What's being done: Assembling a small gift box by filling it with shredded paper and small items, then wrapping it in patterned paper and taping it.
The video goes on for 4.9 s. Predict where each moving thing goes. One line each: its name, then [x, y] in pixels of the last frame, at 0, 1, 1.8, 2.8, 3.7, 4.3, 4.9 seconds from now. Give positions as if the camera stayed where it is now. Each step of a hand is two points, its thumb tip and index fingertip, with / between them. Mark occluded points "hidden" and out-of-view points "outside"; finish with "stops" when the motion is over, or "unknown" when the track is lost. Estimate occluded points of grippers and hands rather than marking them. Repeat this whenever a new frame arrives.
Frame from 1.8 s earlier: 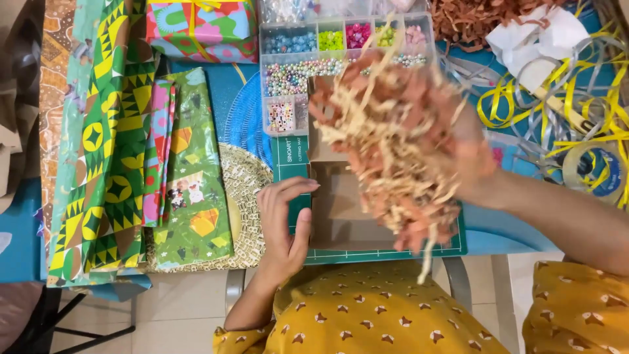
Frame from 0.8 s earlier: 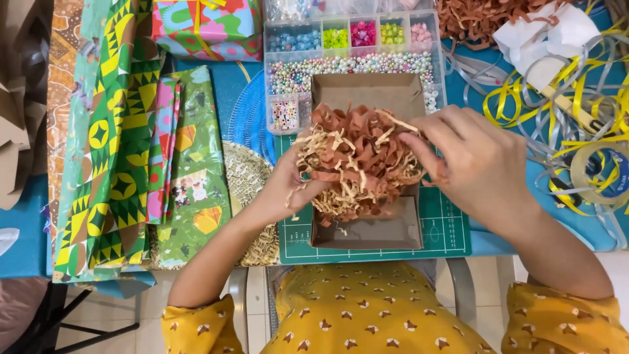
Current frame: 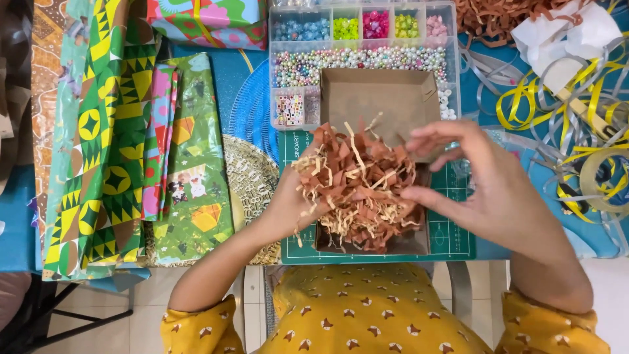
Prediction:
bunch of brown and cream shredded paper: [358, 187] [377, 180] [373, 197] [390, 197] [386, 184] [382, 176] [408, 178]
left hand: [350, 195]/[340, 134] [332, 181]/[319, 130] [372, 228]/[364, 155] [338, 180]/[341, 173] [356, 183]/[322, 175] [338, 189]/[335, 181] [324, 180]/[326, 150]
right hand: [402, 209]/[406, 144] [478, 169]/[488, 159] [383, 234]/[411, 160] [421, 188]/[434, 156] [437, 188]/[454, 154] [418, 187]/[431, 147] [469, 192]/[499, 140]

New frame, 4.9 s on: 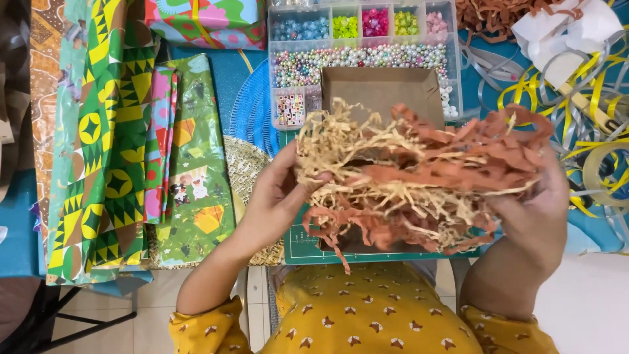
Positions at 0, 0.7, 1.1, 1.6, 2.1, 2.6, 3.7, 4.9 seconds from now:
bunch of brown and cream shredded paper: [413, 177] [395, 185] [375, 178] [389, 186] [393, 195] [379, 196] [374, 207] [377, 200]
left hand: [328, 181]/[330, 152] [349, 199]/[344, 158] [355, 207]/[337, 140] [350, 215]/[330, 152] [382, 246]/[360, 212] [336, 201]/[309, 178] [341, 277]/[344, 265] [375, 261]/[378, 213]
right hand: [473, 190]/[503, 137] [444, 184]/[446, 158] [391, 231]/[405, 163] [402, 209]/[429, 153] [410, 207]/[402, 176] [399, 219]/[411, 163] [417, 234]/[388, 210] [401, 226]/[380, 221]

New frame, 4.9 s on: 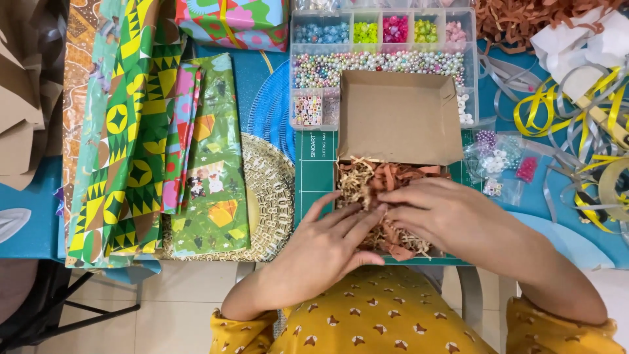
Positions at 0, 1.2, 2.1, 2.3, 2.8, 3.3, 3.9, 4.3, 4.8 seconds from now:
bunch of brown and cream shredded paper: [388, 202] [390, 198] [386, 195] [380, 191] [375, 201] [375, 201] [375, 201] [374, 201] [372, 192]
small cardboard box with hinged lid: [397, 162] [397, 162] [383, 156] [380, 157] [378, 158] [370, 162] [374, 159] [379, 159] [381, 154]
left hand: [383, 261]/[388, 214] [317, 242]/[323, 229] [400, 294]/[375, 233] [415, 289]/[391, 215] [381, 288]/[375, 232] [356, 243]/[333, 190] [363, 262]/[338, 193] [346, 259]/[334, 211] [355, 270]/[349, 229]
right hand: [410, 229]/[389, 223] [356, 237]/[351, 228] [445, 193]/[422, 185] [405, 229]/[399, 227] [452, 194]/[446, 169] [426, 192]/[418, 178] [422, 200]/[420, 188] [406, 209]/[395, 195] [365, 230]/[364, 207]

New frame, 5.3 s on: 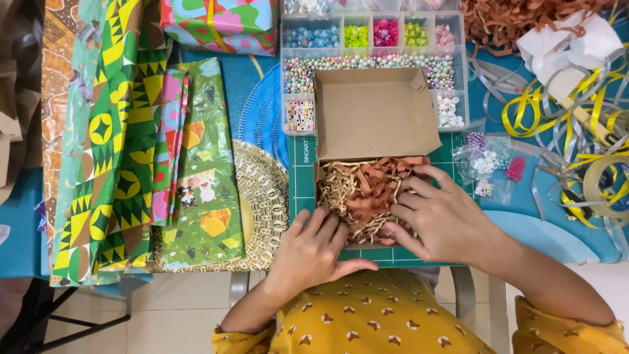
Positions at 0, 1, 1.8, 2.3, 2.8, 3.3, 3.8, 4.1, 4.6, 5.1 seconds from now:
bunch of brown and cream shredded paper: [368, 200] [355, 189] [369, 200] [377, 204] stops
small cardboard box with hinged lid: [374, 159] [357, 154] [381, 166] [380, 162] stops
left hand: [379, 272]/[334, 236] [385, 279]/[351, 213] [389, 288]/[367, 238] [369, 273]/[355, 222] [370, 268]/[354, 195] [363, 278]/[349, 209] [346, 256]/[332, 197] [345, 258]/[332, 197] [345, 256]/[332, 200] [351, 264]/[331, 204]
right hand: [385, 224]/[394, 211] [376, 205]/[368, 199] [376, 225]/[366, 214] [424, 241]/[421, 239] [395, 238]/[415, 233] [389, 204]/[395, 197] [446, 208]/[428, 183] [430, 196]/[426, 182] [419, 208]/[416, 200] [413, 240]/[417, 225]

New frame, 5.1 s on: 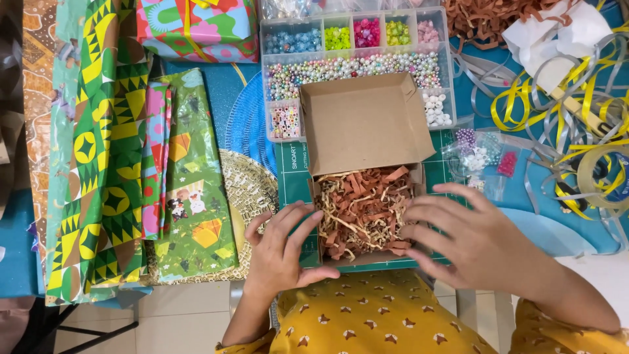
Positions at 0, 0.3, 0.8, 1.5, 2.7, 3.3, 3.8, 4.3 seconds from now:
small clear zip bag: [494, 188] [494, 188] [482, 180] [468, 171] [369, 212] stops
small bag of white beads: [475, 159] [475, 159] [475, 159] [475, 159] [475, 159] [472, 166] [408, 187] [403, 183]
left hand: [344, 274]/[322, 215] [356, 290]/[314, 198] [352, 267]/[311, 243] [315, 247]/[302, 250] [313, 242]/[313, 198] [311, 241]/[311, 195] [310, 241]/[312, 194] [314, 243]/[313, 204]
right hand: [405, 248]/[409, 232] [351, 304]/[328, 249] [484, 167]/[484, 152] [475, 173]/[473, 168] [509, 149]/[509, 149] [480, 163]/[494, 147] [424, 185]/[426, 168] [405, 174]/[412, 170]

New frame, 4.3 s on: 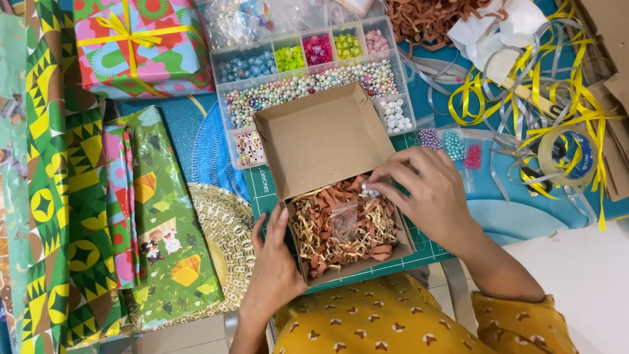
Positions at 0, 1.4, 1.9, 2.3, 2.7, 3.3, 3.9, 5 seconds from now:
small bag of purple beads: [429, 138] [347, 229] [306, 215] stops
small bag of letter beads: [442, 184] [442, 184] [442, 184] [442, 184] [442, 184] [440, 184] [366, 254] [320, 254]
left hand: [295, 260]/[287, 222] [304, 258]/[286, 212] [306, 259]/[280, 213] [296, 260]/[285, 214] [294, 259]/[284, 238] [291, 259]/[275, 219] [313, 259]/[278, 216] [299, 258]/[289, 250]
right hand: [369, 181]/[375, 177] [361, 215]/[359, 199] [294, 195]/[293, 198] [402, 182]/[403, 164] [458, 193]/[459, 182] [454, 190]/[468, 186] [386, 239]/[384, 225] [455, 157]/[444, 122]

